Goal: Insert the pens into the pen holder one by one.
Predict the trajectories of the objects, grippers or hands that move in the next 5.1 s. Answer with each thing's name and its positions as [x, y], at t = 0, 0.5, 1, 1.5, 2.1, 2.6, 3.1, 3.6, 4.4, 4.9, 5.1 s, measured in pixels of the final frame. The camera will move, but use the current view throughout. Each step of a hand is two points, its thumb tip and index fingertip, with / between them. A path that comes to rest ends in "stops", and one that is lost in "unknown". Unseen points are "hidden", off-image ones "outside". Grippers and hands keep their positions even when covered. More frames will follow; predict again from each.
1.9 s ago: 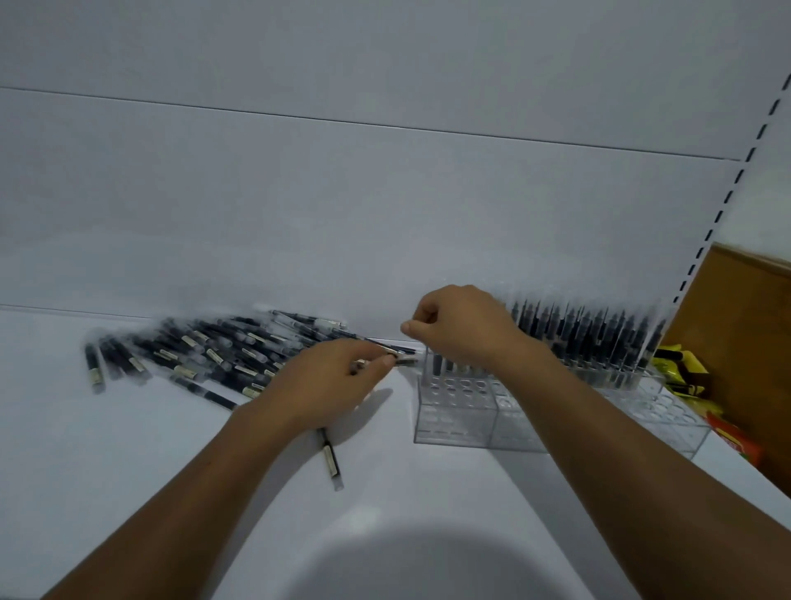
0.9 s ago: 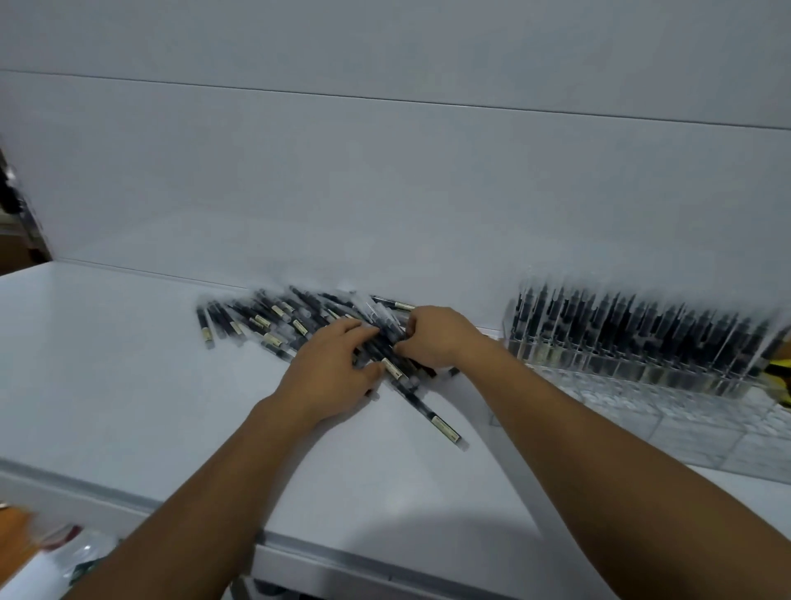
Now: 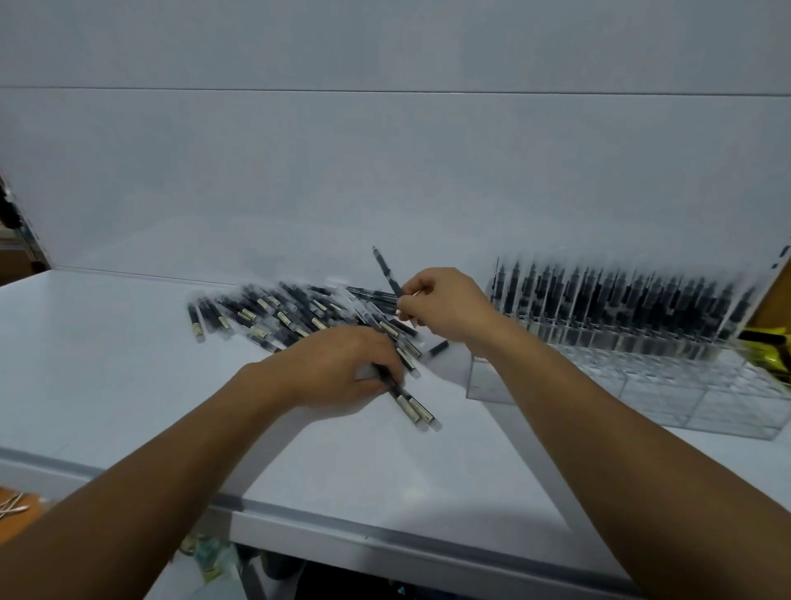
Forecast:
black gel pen: [394, 285] [452, 265] [539, 256] [527, 269] [525, 298] hidden hidden hidden hidden hidden hidden
black gel pen: [407, 397] [436, 393] [467, 278] [477, 270] [479, 273] [499, 234] [565, 253] [550, 262] hidden hidden hidden
black gel pen: [395, 395] [425, 396] [446, 280] [462, 276] [465, 279] [482, 242] [464, 255] [470, 254] [463, 267] [555, 253] [580, 253]
left hand: [391, 380]/[404, 380] [418, 388]/[426, 384] [447, 304]/[454, 288] [470, 290]/[471, 275] [472, 291]/[473, 278] [493, 256]/[494, 242] [472, 269]/[474, 254] [479, 271]/[481, 254] [480, 269]/[466, 258] [474, 293]/[471, 278] [467, 330]/[463, 307]
right hand: [402, 300]/[396, 299] [456, 291]/[458, 289] [533, 260]/[532, 262] [521, 275]/[528, 269] [519, 296]/[521, 290] [494, 302]/[497, 294] [610, 220]/[606, 224] [557, 218]/[560, 222] [519, 288]/[511, 284] [609, 228]/[606, 228] [623, 210]/[620, 208]

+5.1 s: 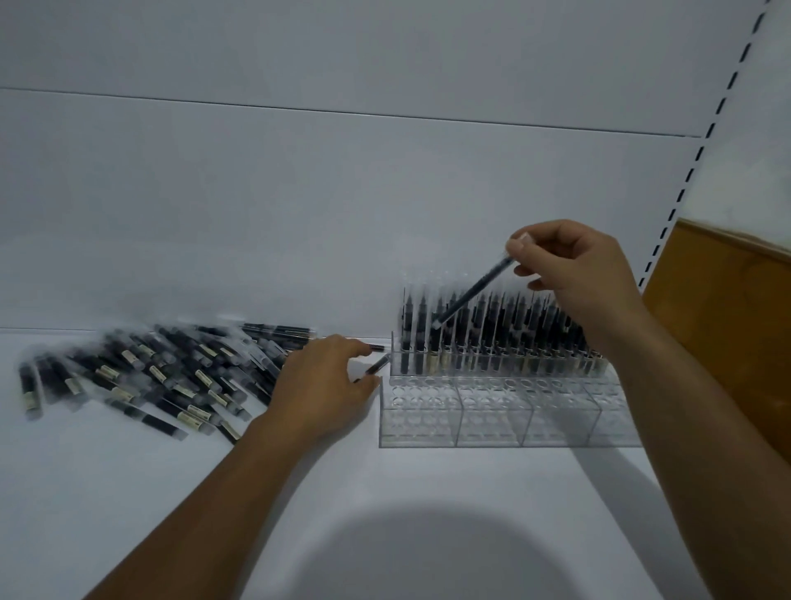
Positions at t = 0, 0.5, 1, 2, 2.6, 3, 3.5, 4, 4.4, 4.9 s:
black gel pen: [480, 286] [469, 304] [455, 321] [463, 327] [463, 327] [463, 327] [463, 327] [463, 327] [463, 324] [449, 328]
black gel pen: [372, 369] [367, 373] [364, 369] [154, 316] [130, 328] [142, 310] [220, 278] [358, 282] [376, 314] [386, 312]
black gel pen: hidden hidden hidden [307, 333] [300, 340] [289, 300] [326, 294] [380, 282] [395, 312] [402, 313]
black gel pen: hidden hidden hidden hidden [331, 352] [312, 301] [355, 293] [550, 258] [517, 265] [481, 272]
left hand: [377, 368]/[371, 341] [365, 376]/[368, 364] [350, 359]/[360, 343] [256, 348]/[251, 330] [241, 348]/[244, 335] [251, 313]/[263, 313] [319, 274]/[324, 275] [381, 281]/[386, 281] [399, 316]/[403, 311] [406, 317]/[410, 311]
right hand: [515, 240]/[513, 238] [479, 254]/[481, 251] [450, 284]/[458, 275] [320, 346]/[324, 343] [294, 345]/[316, 356] [288, 300]/[292, 310] [329, 283]/[327, 293] [503, 248]/[511, 248] [472, 268]/[479, 273] [446, 278]/[463, 285]

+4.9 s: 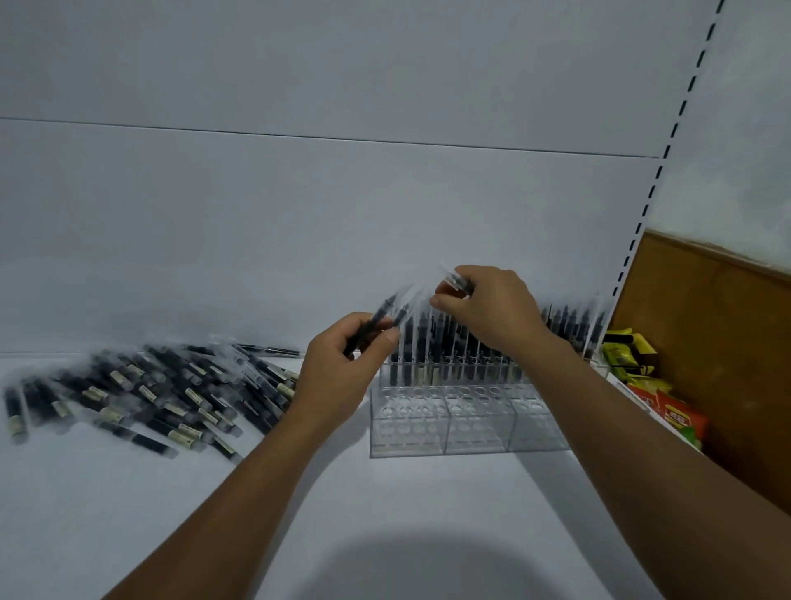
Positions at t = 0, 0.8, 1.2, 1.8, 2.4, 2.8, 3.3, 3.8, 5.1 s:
black gel pen: [372, 323] [397, 325] [400, 331] [405, 332] [407, 331] [412, 325] [452, 321] [492, 320] hidden
black gel pen: [389, 327] [407, 331] [406, 336] [409, 337] [413, 336] [417, 330] [452, 327] [441, 341] [438, 347]
black gel pen: [463, 286] [498, 307] [474, 319] [460, 342] [458, 336] [463, 340] hidden hidden hidden
left hand: [394, 330]/[397, 324] [414, 330]/[417, 330] [414, 338]/[417, 338] [418, 342]/[419, 341] [419, 342]/[421, 341] [422, 335]/[425, 335] [457, 330]/[458, 324] [428, 349]/[438, 336] [426, 358]/[439, 342]
right hand: [431, 292]/[447, 298] [479, 311]/[481, 311] [452, 322]/[460, 326] [447, 342]/[462, 340] [448, 326]/[468, 343] [457, 329]/[464, 336] [501, 290]/[495, 298] [507, 282]/[504, 286] [495, 325]/[484, 316]

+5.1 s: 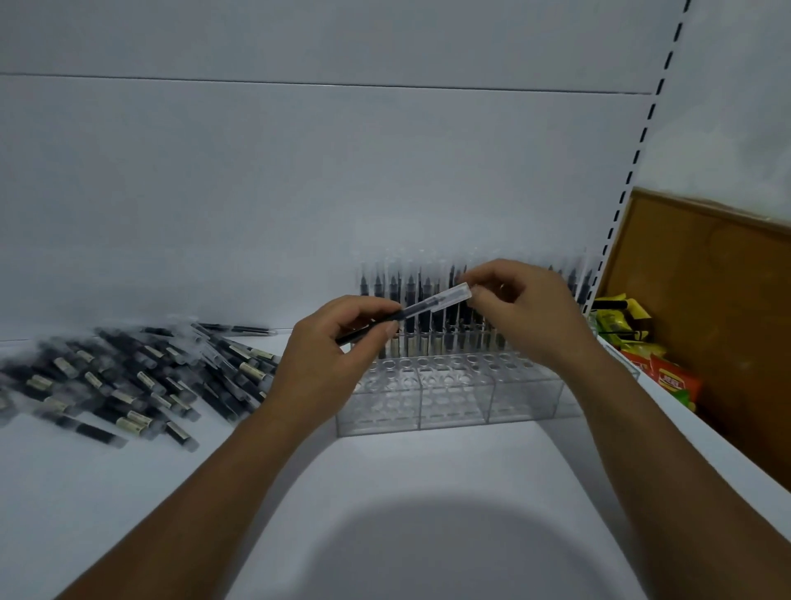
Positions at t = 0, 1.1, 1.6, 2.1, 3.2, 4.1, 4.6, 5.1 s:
black gel pen: [405, 313] [455, 309] [467, 313] hidden hidden hidden hidden hidden
black gel pen: hidden hidden hidden hidden [269, 342] [280, 331] [412, 285] [494, 266]
black gel pen: hidden hidden hidden hidden hidden [233, 339] [287, 296] [426, 274]
black gel pen: hidden hidden hidden hidden [237, 381] [228, 346] [271, 257] [400, 227]
left hand: [391, 325]/[403, 307] [426, 389]/[430, 340] [422, 373]/[424, 336] [178, 367]/[184, 355] [213, 385]/[260, 373] [246, 348]/[257, 338] [284, 252]/[289, 239] [408, 220]/[412, 206]
right hand: [470, 287]/[456, 277] [446, 275]/[454, 279] [463, 294]/[471, 296] [256, 344]/[269, 342] [263, 345]/[261, 342] [277, 334]/[272, 329] [406, 288]/[406, 284] [488, 270]/[490, 272]

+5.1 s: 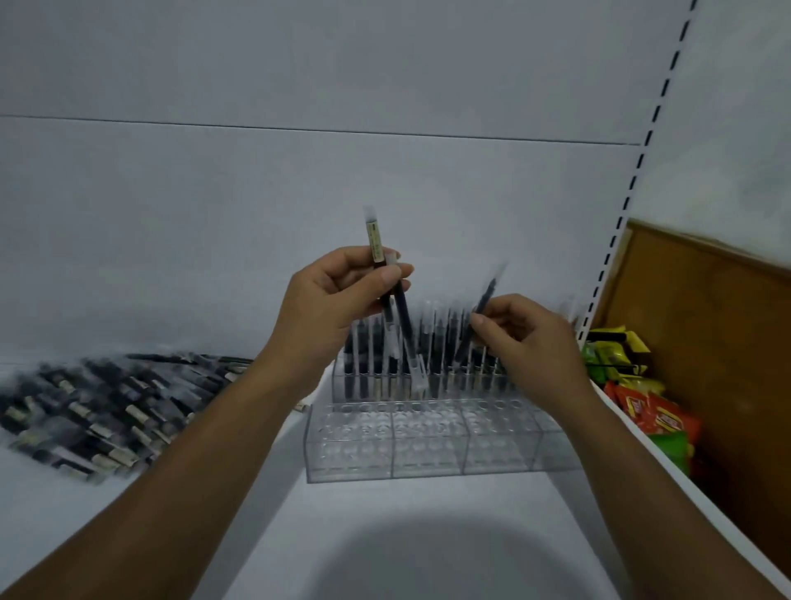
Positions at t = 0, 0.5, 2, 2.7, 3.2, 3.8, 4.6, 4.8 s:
black gel pen: [480, 313] [461, 334] hidden hidden hidden hidden hidden hidden
black gel pen: [407, 325] [439, 298] [491, 280] [485, 332] [472, 350] hidden hidden hidden
black gel pen: [382, 278] [419, 251] [414, 304] [406, 317] [415, 324] [436, 311] [521, 322] [505, 321]
left hand: [390, 272]/[395, 257] [427, 244]/[431, 230] [423, 286]/[428, 276] [417, 302]/[424, 287] [427, 308]/[433, 291] [441, 290]/[426, 279] [460, 447]/[470, 398] [460, 446]/[469, 399]
right hand: [474, 317]/[476, 319] [458, 331]/[459, 329] [535, 275]/[533, 278] [486, 294]/[493, 297] [466, 324]/[480, 331] [482, 364]/[470, 350] [543, 269]/[538, 263] [518, 269]/[514, 267]

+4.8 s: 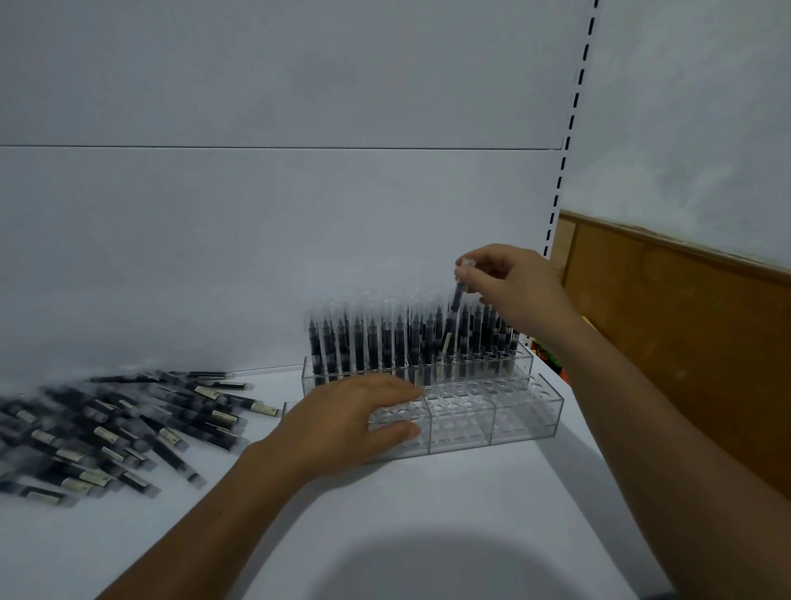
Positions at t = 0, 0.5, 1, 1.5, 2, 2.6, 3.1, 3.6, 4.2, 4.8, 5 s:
black gel pen: [454, 312] [443, 340] [433, 341] hidden hidden hidden hidden hidden hidden hidden hidden
black gel pen: hidden hidden hidden hidden [131, 462] [138, 430] [108, 453] [99, 458] [185, 406] [484, 317] [469, 306]
pair of black gel pens: hidden hidden hidden hidden [25, 522] [23, 528] outside outside [120, 412] [397, 331] [395, 339]
left hand: [419, 426]/[427, 386] [418, 423]/[427, 382] [347, 413]/[353, 379] [95, 490]/[76, 433] [54, 494]/[69, 497] [55, 492]/[56, 504] [25, 521]/outside outside [136, 388]/[144, 384] [410, 320]/[412, 315] [408, 329]/[408, 322]
right hand: [460, 264]/[458, 263] [436, 305]/[441, 308] [420, 327]/[440, 335] [144, 458]/[169, 454] [133, 476]/[148, 464] [137, 434]/[132, 418] [106, 469]/[109, 455] [98, 477]/[98, 465] [175, 403]/[172, 384] [479, 311]/[479, 306] [468, 302]/[474, 296]

